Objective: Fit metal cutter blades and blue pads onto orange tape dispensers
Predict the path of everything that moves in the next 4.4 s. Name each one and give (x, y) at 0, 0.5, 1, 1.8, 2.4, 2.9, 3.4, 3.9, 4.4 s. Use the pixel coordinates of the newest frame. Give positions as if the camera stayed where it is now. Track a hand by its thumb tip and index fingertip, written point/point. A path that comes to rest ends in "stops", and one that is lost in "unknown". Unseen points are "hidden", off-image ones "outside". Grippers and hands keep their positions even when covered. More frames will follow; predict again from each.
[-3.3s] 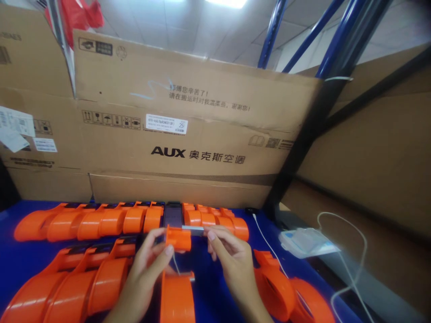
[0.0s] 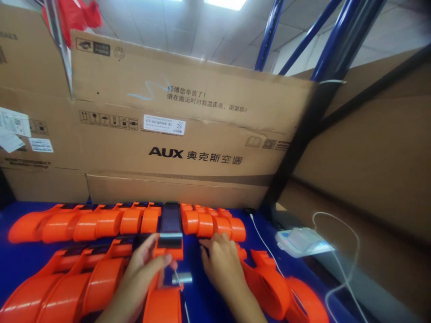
black plastic blade guard: (170, 243) (171, 244) (172, 245) (171, 244) (168, 242) (170, 243) (170, 244) (171, 244) (181, 253)
blue plastic pad: hidden hidden hidden (194, 236) (189, 247) (186, 249) (185, 252) (184, 255) (193, 264)
left hand: (175, 248)/(172, 240) (173, 250)/(169, 234) (174, 248)/(170, 236) (173, 247)/(171, 234) (170, 245)/(166, 234) (173, 248)/(169, 235) (173, 248)/(169, 233) (173, 249)/(170, 235) (187, 268)/(182, 232)
right hand: (205, 245)/(200, 241) (193, 258)/(194, 250) (190, 259)/(190, 254) (195, 235)/(190, 231) (192, 249)/(189, 249) (187, 255)/(185, 261) (184, 257)/(184, 265) (187, 260)/(189, 264) (197, 247)/(186, 237)

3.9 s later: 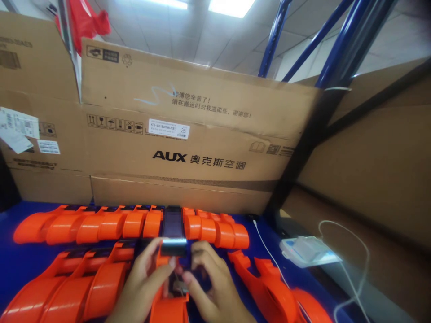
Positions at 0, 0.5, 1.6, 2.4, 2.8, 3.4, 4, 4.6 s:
orange tape dispenser: (168, 292) (171, 294) (153, 290) (169, 303) (166, 297) (190, 286) (188, 277) (185, 275)
black plastic blade guard: (174, 249) (184, 260) hidden hidden hidden hidden hidden hidden
blue plastic pad: (187, 262) (197, 271) (148, 238) (173, 261) (162, 252) (169, 261) (176, 261) (183, 263)
left hand: (176, 255)/(172, 240) (190, 276)/(185, 238) (150, 237)/(169, 233) (171, 262)/(176, 244) (165, 252)/(178, 238) (172, 260)/(171, 235) (178, 261)/(170, 233) (176, 269)/(167, 228)
right hand: (190, 268)/(192, 272) (201, 255)/(189, 243) (187, 299)/(180, 291) (204, 249)/(204, 249) (202, 241)/(190, 238) (205, 249)/(198, 230) (194, 263)/(189, 243) (190, 269)/(193, 235)

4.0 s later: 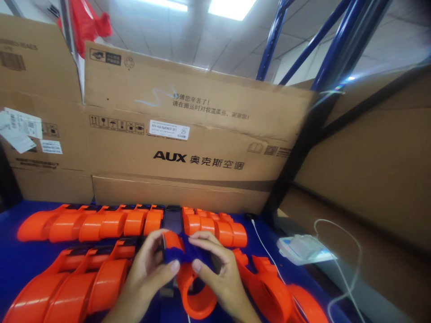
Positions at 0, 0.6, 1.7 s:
orange tape dispenser: (189, 272) (185, 270) (178, 247)
left hand: (179, 256)/(171, 230) (177, 264)/(168, 226) (174, 262)/(165, 241)
right hand: (194, 259)/(190, 240) (190, 265)/(193, 233) (185, 268)/(188, 241)

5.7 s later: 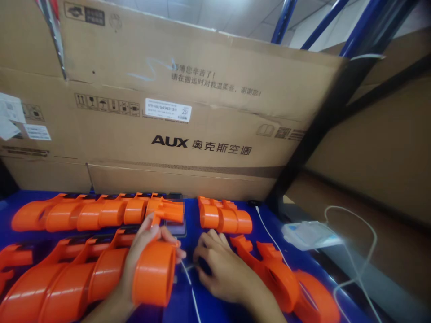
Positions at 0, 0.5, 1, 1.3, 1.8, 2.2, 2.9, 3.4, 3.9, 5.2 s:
orange tape dispenser: (156, 257) (158, 260) (162, 264) (167, 264) (169, 269) (170, 270) (174, 268) (179, 271) (138, 249) (179, 273)
metal cutter blade: hidden hidden (193, 260) (204, 221) (206, 222) (202, 225) (192, 217) (187, 221) (142, 193) (185, 220)
left hand: (162, 223)/(169, 238) (166, 226)/(168, 236) (171, 221)/(169, 236) (176, 227)/(171, 221) (178, 227)/(176, 225) (180, 229)/(179, 227) (178, 231)/(178, 226) (182, 236)/(184, 224) (141, 209)/(145, 218) (184, 239)/(180, 221)
right hand: (200, 266)/(196, 265) (199, 250)/(196, 251) (196, 254)/(196, 256) (210, 225)/(206, 220) (211, 226)/(209, 221) (208, 230)/(204, 223) (211, 228)/(207, 219) (202, 237)/(195, 228) (177, 260)/(169, 243) (203, 234)/(201, 222)

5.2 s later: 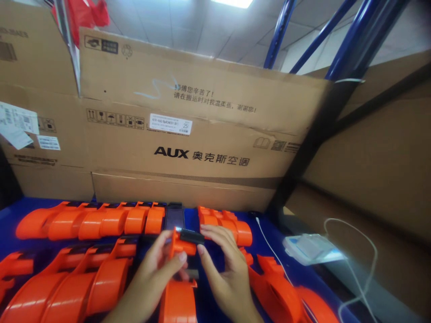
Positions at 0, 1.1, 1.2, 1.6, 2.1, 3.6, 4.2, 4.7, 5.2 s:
orange tape dispenser: (178, 284) (170, 284) (170, 284) (169, 284) (172, 286) (174, 289) (178, 294) (169, 291) (161, 281)
black plastic blade guard: (192, 237) (180, 234) (180, 234) (180, 233) (179, 241) (182, 247) (189, 255) hidden hidden
blue plastic pad: hidden hidden hidden hidden (203, 243) (194, 262) (195, 272) (175, 244) (153, 228)
left hand: (184, 250)/(180, 230) (182, 244)/(179, 242) (182, 243)/(179, 242) (180, 242)/(177, 241) (185, 245)/(181, 236) (189, 251)/(179, 234) (201, 282)/(201, 244) (177, 242)/(183, 233) (155, 227)/(173, 224)
right hand: (202, 245)/(201, 232) (210, 266)/(208, 269) (210, 266)/(204, 263) (200, 271)/(197, 260) (201, 247)/(200, 246) (199, 265)/(203, 270) (203, 261)/(198, 239) (200, 245)/(197, 253) (193, 289)/(200, 301)

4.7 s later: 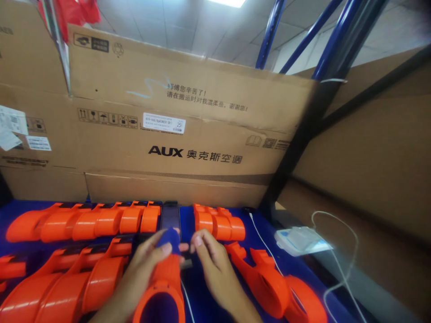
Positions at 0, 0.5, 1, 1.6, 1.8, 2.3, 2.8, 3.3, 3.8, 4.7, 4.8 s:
orange tape dispenser: (163, 285) (156, 276) (182, 291) (188, 274) (189, 264) (187, 264) (168, 244) (172, 239) (192, 261) (184, 228) (191, 222)
black plastic blade guard: hidden hidden hidden hidden hidden hidden hidden hidden (172, 232) (171, 201) (183, 200)
blue plastic pad: (169, 240) (147, 226) (179, 256) (168, 244) (173, 242) (178, 244) (186, 251) (185, 253) (190, 241) hidden hidden
left hand: (171, 238)/(178, 230) (149, 224)/(168, 221) (180, 255)/(190, 244) (171, 245)/(175, 229) (173, 241)/(169, 222) (175, 245)/(168, 221) (173, 245)/(166, 220) (173, 244)/(163, 229) (170, 251)/(174, 226) (157, 224)/(163, 222) (158, 226)/(161, 219)
right hand: (193, 241)/(191, 248) (188, 283)/(194, 294) (203, 236)/(212, 250) (197, 239)/(193, 231) (197, 244)/(195, 229) (195, 247)/(194, 229) (183, 271)/(189, 231) (181, 270)/(189, 232) (204, 245)/(196, 228) (187, 251)/(192, 234) (189, 239)/(194, 230)

